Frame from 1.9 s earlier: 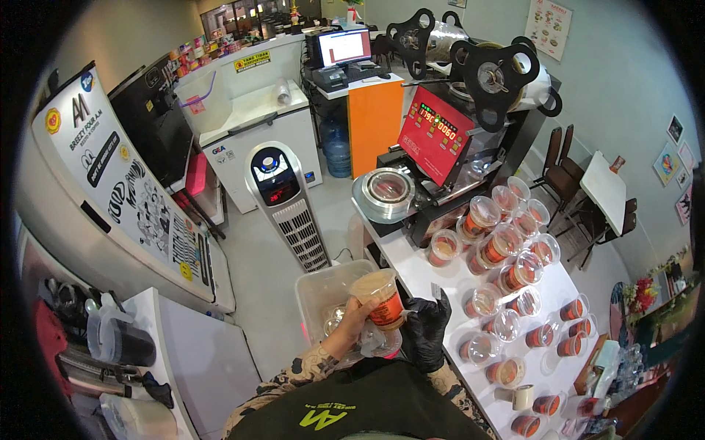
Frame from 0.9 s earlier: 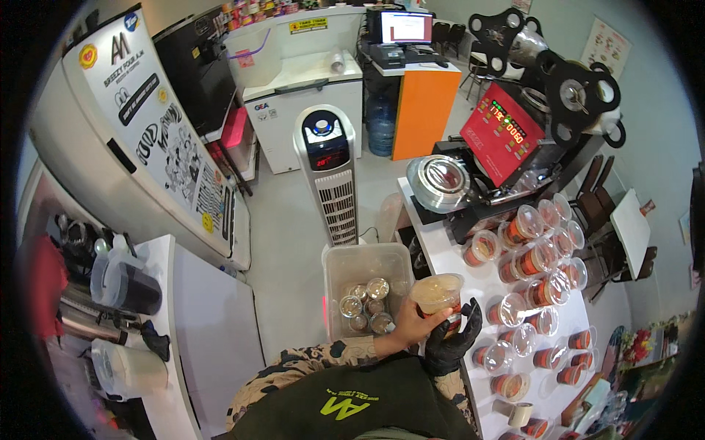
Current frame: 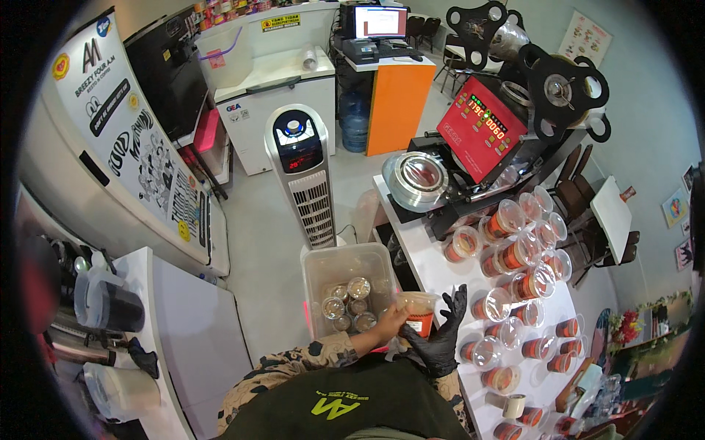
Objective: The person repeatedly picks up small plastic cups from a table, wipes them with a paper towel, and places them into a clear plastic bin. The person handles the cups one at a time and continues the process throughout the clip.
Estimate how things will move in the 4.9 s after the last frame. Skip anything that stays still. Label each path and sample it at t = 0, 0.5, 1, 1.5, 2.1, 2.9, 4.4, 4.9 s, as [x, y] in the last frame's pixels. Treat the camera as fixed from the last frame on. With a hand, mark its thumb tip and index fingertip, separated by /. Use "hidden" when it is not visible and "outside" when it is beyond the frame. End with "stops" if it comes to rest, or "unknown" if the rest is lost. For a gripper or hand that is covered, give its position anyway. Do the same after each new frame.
sealed plastic cup with orange label: [416, 315] [357, 293] [363, 299] [357, 291] [363, 287] stops
sealed plastic cup with orange label: [491, 305] [491, 305] [491, 305] [491, 305] [491, 305] [469, 289] [444, 309] [433, 287]
white paper towel: [394, 348] [355, 323] [366, 329] [362, 318] [440, 298] hidden hidden hidden
left hand: [409, 302]/[418, 301] [358, 283]/[365, 289] [371, 293]/[373, 304] [350, 281]/[362, 290] [442, 304]/[441, 286] [467, 301]/[462, 283] [436, 315]/[438, 296] [436, 308]/[435, 289]
right hand: [410, 325]/[456, 292] [430, 314]/[453, 300] [429, 320]/[451, 304] [426, 322]/[449, 306] [436, 318]/[455, 308] [447, 321]/[463, 315] [447, 320]/[463, 313] [442, 318]/[464, 312]

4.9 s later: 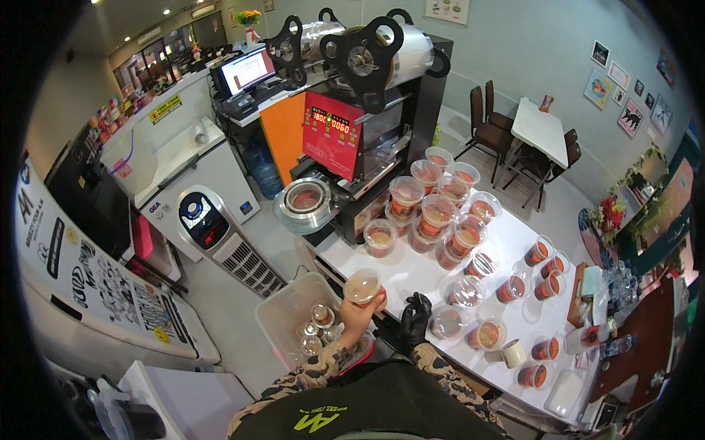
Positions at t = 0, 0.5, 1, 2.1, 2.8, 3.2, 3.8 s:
sealed plastic cup with orange label: [363, 289] [375, 309] [377, 318] [360, 310] [397, 342] [397, 373] [370, 337]
left hand: [385, 305]/[375, 288] [383, 314]/[374, 296] [387, 325]/[376, 304] [353, 308]/[364, 293] [392, 367]/[386, 320] [388, 392]/[384, 355] [369, 368]/[371, 301]
right hand: [399, 310]/[416, 295] [405, 311]/[414, 295] [403, 311]/[411, 297] [389, 314]/[392, 292] [397, 341]/[385, 322] [390, 374]/[382, 345] [395, 347]/[409, 305]

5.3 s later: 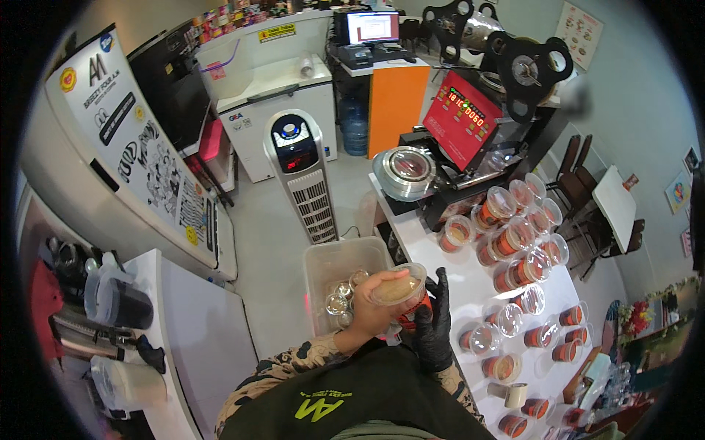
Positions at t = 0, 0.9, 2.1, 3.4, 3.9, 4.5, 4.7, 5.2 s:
sealed plastic cup with orange label: [402, 295] [355, 291] [347, 287] hidden hidden hidden hidden hidden
white paper towel: hidden [168, 416] [261, 366] [368, 310] [380, 314] [400, 310] [408, 308] [408, 322]
long white strip of label stickers: hidden [225, 374] [278, 386] [366, 289] [409, 306] [409, 318] [417, 310] [418, 317]
left hand: [413, 300]/[406, 273] [136, 424]/[140, 429] [237, 338]/[225, 345] [371, 293]/[373, 282] [399, 299]/[400, 290] [412, 304]/[412, 297] [415, 320]/[424, 289] [419, 316]/[415, 308]
right hand: [415, 305]/[437, 274] [363, 301]/[366, 281] [311, 319]/[305, 310] [382, 291]/[384, 278] [420, 292]/[431, 272] [425, 316]/[459, 286] [427, 317]/[465, 289] [430, 321]/[471, 292]

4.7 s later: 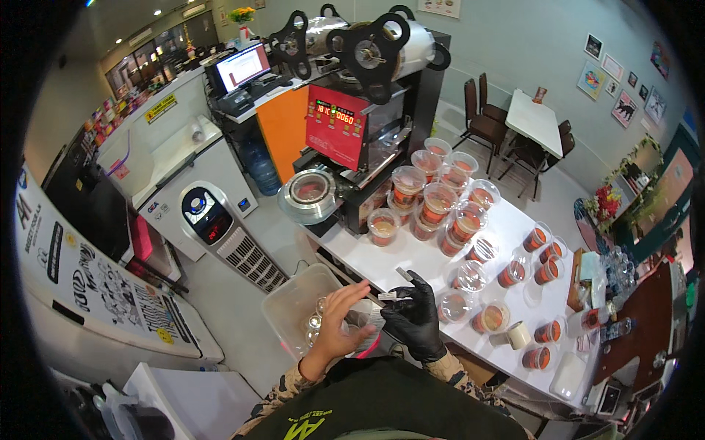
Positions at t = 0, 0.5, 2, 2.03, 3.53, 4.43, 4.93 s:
sealed plastic cup with orange label: [382, 227] [382, 227] [380, 234] [380, 235] [354, 307] [369, 312] [360, 306]
white paper towel: [363, 316] [373, 327] [347, 268] [346, 268] hidden hidden hidden
long white strip of label stickers: [372, 313] [378, 318] [335, 282] [335, 283] hidden hidden hidden
left hand: [376, 322]/[369, 293] [379, 317]/[372, 311] [390, 244]/[373, 232] [389, 245]/[373, 233] [342, 304]/[362, 286] [363, 319]/[361, 281] [367, 296]/[363, 283]
right hand: [385, 315]/[407, 274] [390, 317]/[415, 274] [447, 331]/[480, 304] [447, 331]/[479, 304] [404, 324]/[442, 283] [399, 328]/[416, 277] [385, 325]/[397, 292]

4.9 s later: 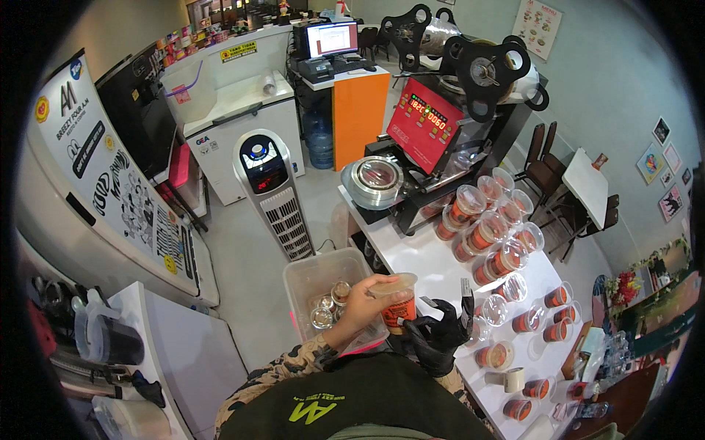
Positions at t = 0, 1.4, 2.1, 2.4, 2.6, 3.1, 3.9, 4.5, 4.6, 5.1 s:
sealed plastic cup with orange label: [397, 301] [331, 305] [324, 308] [323, 309] [324, 307] hidden hidden hidden hidden hidden
sealed plastic cup with orange label: [488, 230] [488, 230] [488, 230] [488, 230] [488, 230] [488, 230] [488, 230] [486, 229] [484, 229] [439, 261]
white paper towel: hidden [319, 335] [330, 336] [330, 334] [331, 336] [343, 322] [371, 288] hidden hidden hidden
long white strip of label stickers: hidden [344, 318] [342, 317] [341, 317] [342, 316] [344, 314] [387, 303] hidden hidden hidden
left hand: [401, 295]/[399, 281] [328, 286]/[334, 291] [323, 307]/[323, 313] [324, 309]/[322, 314] [328, 309]/[319, 311] [329, 316]/[317, 306] [380, 267]/[379, 272] [486, 246]/[475, 218] [485, 244]/[472, 219] [445, 272]/[432, 254]
right hand: [404, 328]/[428, 300] [409, 315]/[436, 290] [420, 315]/[443, 293] [421, 315]/[442, 293] [421, 314]/[442, 293] [420, 314]/[442, 293] [421, 312]/[441, 291] [421, 318]/[439, 302] [421, 317]/[441, 302] [422, 316]/[434, 303]

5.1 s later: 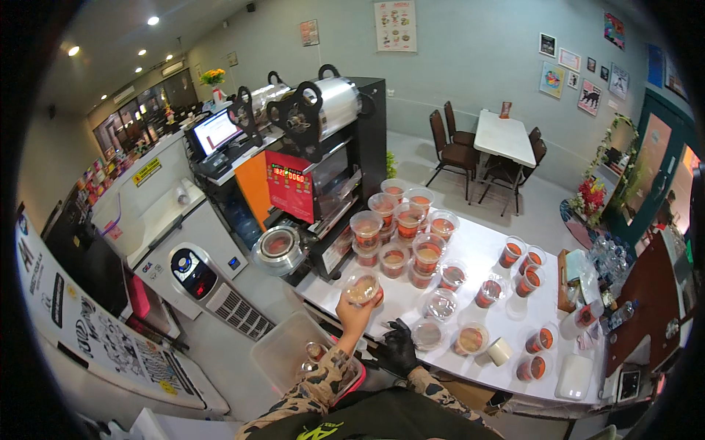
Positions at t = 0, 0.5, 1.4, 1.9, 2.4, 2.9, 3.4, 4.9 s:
sealed plastic cup with orange label: [362, 289] [312, 322] [309, 333] [330, 339] [335, 349] [329, 343] [326, 339] [332, 361]
left hand: [378, 295]/[360, 285] [330, 331]/[314, 320] [317, 343]/[305, 321] [327, 346]/[328, 325] [326, 350]/[332, 323] [329, 341]/[326, 323] [332, 339]/[327, 324] [330, 348]/[333, 343]
right hand: [387, 341]/[391, 324] [387, 341]/[394, 324] [379, 341]/[394, 316] [346, 362]/[353, 327] [355, 359]/[381, 312] [362, 355]/[369, 332] [342, 356]/[347, 346] [338, 356]/[355, 309]

